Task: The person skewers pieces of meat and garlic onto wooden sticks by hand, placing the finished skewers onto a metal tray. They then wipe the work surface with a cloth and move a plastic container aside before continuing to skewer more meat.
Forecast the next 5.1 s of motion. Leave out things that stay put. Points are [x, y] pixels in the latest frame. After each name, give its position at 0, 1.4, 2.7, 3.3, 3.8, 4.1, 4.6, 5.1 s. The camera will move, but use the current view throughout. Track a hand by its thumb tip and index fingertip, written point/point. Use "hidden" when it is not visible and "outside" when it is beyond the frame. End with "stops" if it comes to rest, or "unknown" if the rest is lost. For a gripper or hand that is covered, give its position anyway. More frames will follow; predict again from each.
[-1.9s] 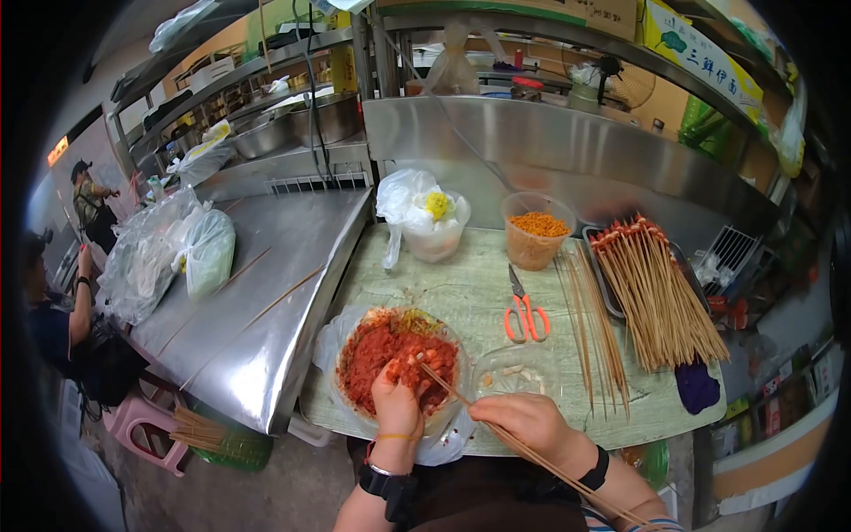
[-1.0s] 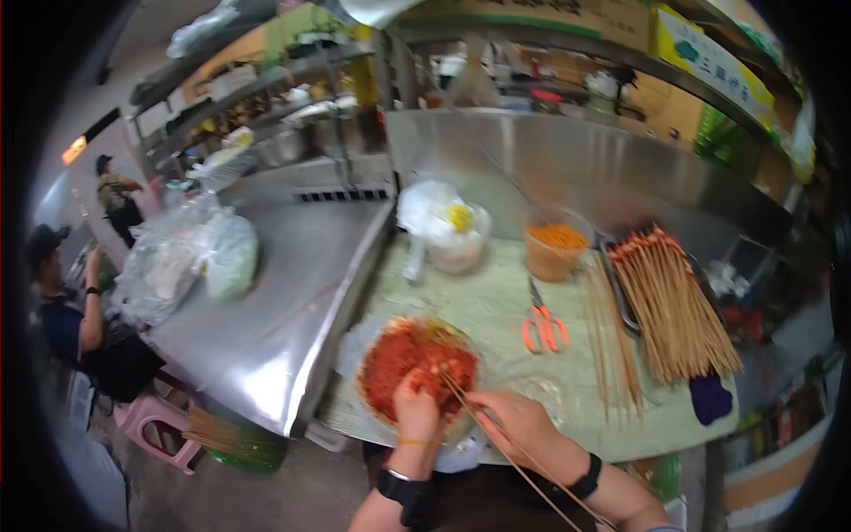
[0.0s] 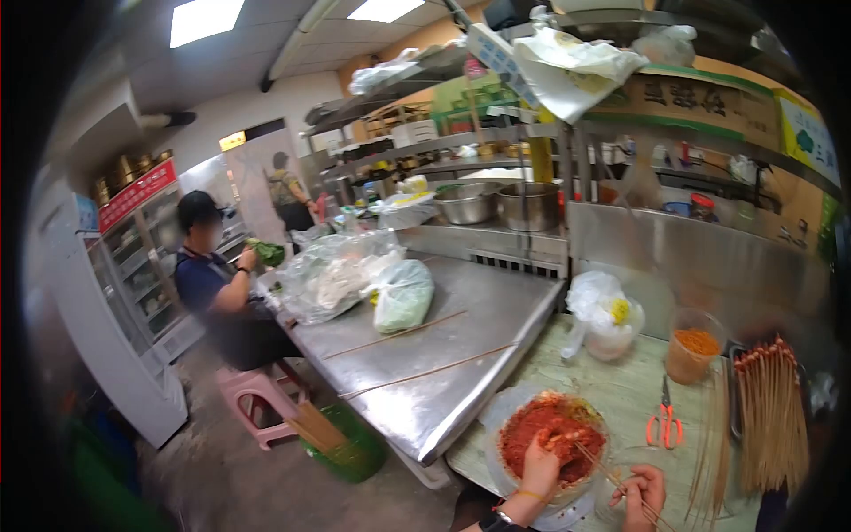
pair of wooden skewers: [628, 489] [648, 489] [651, 488] [649, 482] [658, 478] [734, 457] [783, 424] hidden
small piece of red meat: [565, 439] [560, 434] [561, 434] [563, 434] [592, 423] [702, 371] hidden hidden
left hand: [568, 439]/[564, 423] [552, 438]/[547, 419] [555, 433]/[553, 417] [556, 433]/[553, 417] [546, 433]/[549, 412] [572, 444]/[570, 418] [567, 448]/[565, 420] [566, 441]/[563, 420]
right hand: [631, 487]/[636, 468] [659, 489]/[649, 484] [692, 504]/[681, 498] [702, 500]/[693, 494] [706, 508]/[697, 500] [749, 513]/[747, 499] [791, 424]/[786, 418] [725, 469]/[720, 465]

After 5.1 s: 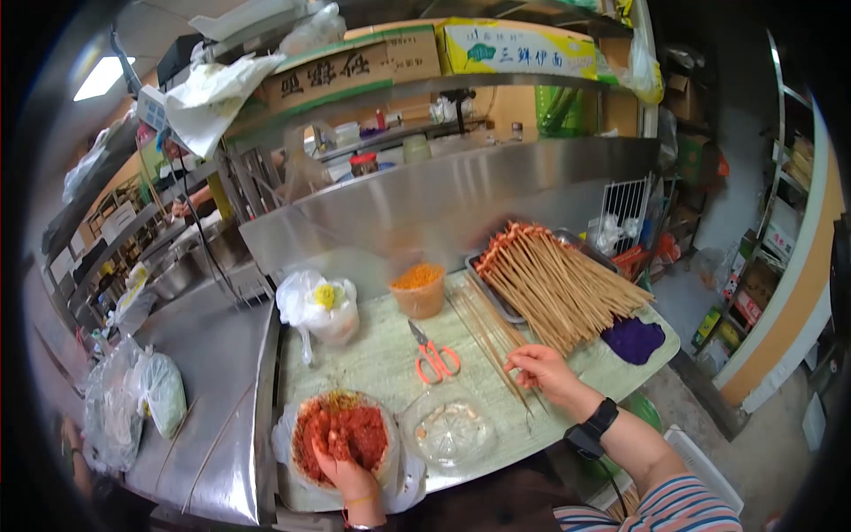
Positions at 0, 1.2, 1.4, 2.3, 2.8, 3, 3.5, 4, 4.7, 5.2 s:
clear empty plastic container: [449, 428] [462, 421] [433, 368] [435, 342] stops
purple cloth: [633, 339] [633, 339] [633, 339] [633, 339] [633, 339] [633, 339] [626, 337] [673, 306] [284, 354] [320, 384]
bag-lined bowl of red marinated meat: [342, 439] [342, 439] [342, 439] [342, 439] [320, 447] stops
left hand: [333, 435]/[320, 419] [341, 434]/[331, 418] [341, 434]/[333, 419] [342, 437]/[335, 423] [304, 452]/[298, 437] [304, 447]/[303, 429] [309, 447]/[298, 436] [297, 444]/[296, 431] [299, 449]/[298, 439] [302, 452]/[302, 442]
right hand: [518, 355]/[510, 356] [498, 411]/[481, 388] [468, 363]/[455, 347] [416, 414]/[415, 407] [362, 480]/[373, 474] [402, 476]/[402, 469] [612, 339]/[627, 321] [676, 293]/[668, 276] [298, 351]/[292, 349] [328, 382]/[322, 378]

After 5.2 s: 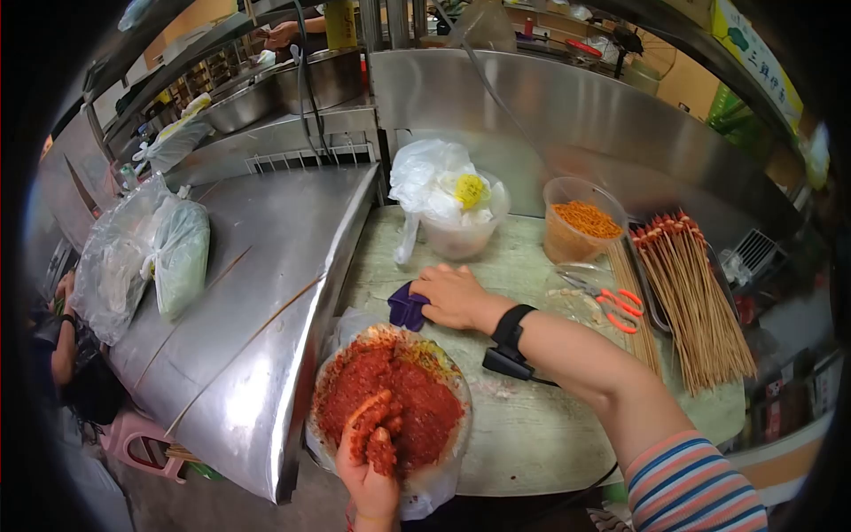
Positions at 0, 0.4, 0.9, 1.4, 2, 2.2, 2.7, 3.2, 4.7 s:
purple cloth: [411, 305] [489, 385] [517, 461] [620, 459] [694, 471] [692, 468] [694, 467] [727, 481] [481, 287]
left hand: [380, 431]/[379, 408] [380, 428]/[380, 406] [385, 426]/[388, 409] [385, 424]/[384, 400] [362, 412]/[359, 387] [356, 407]/[354, 383] [359, 401]/[358, 379] [380, 419]/[376, 399] [400, 434]/[399, 414]
right hand: [427, 308]/[417, 298] [492, 405]/[482, 389] [500, 503]/[500, 477] [603, 490]/[609, 476] [680, 490]/[687, 480] [704, 455]/[693, 460] [707, 458]/[701, 459] [751, 458]/[744, 458] [475, 304]/[475, 280]

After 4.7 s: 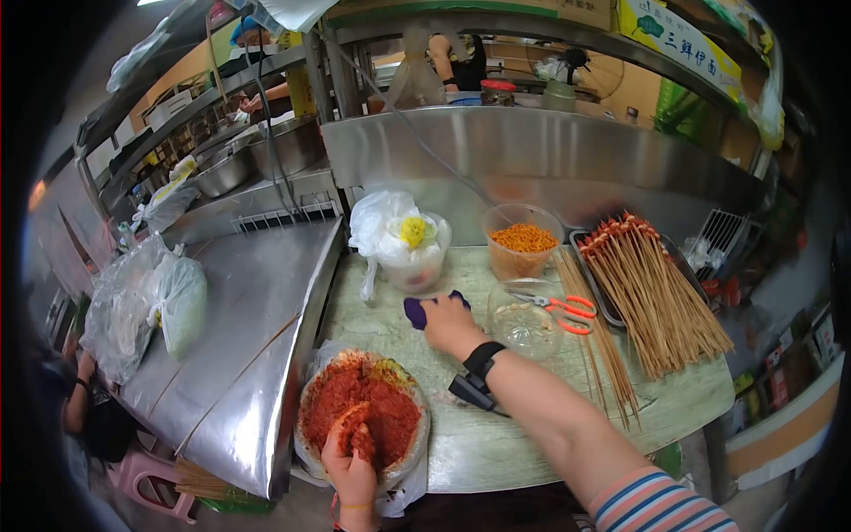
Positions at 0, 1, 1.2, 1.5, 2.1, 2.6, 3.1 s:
purple cloth: [428, 310] [625, 471] [690, 477] [734, 420] [700, 377] [698, 378] [708, 400]
bag-lined bowl of red marinated meat: [362, 412] [362, 412] [362, 412] [362, 412] [362, 413] [364, 364] [370, 350]
left hand: [364, 431]/[363, 414] [361, 427]/[356, 412] [349, 423]/[347, 408] [364, 425]/[348, 408] [369, 425]/[366, 410] [402, 356]/[400, 345] [350, 333]/[356, 316]
right hand: [428, 326]/[426, 306] [629, 489]/[620, 479] [681, 477]/[687, 465] [730, 420]/[738, 413] [698, 383]/[713, 365] [700, 391]/[712, 375] [674, 412]/[677, 404]

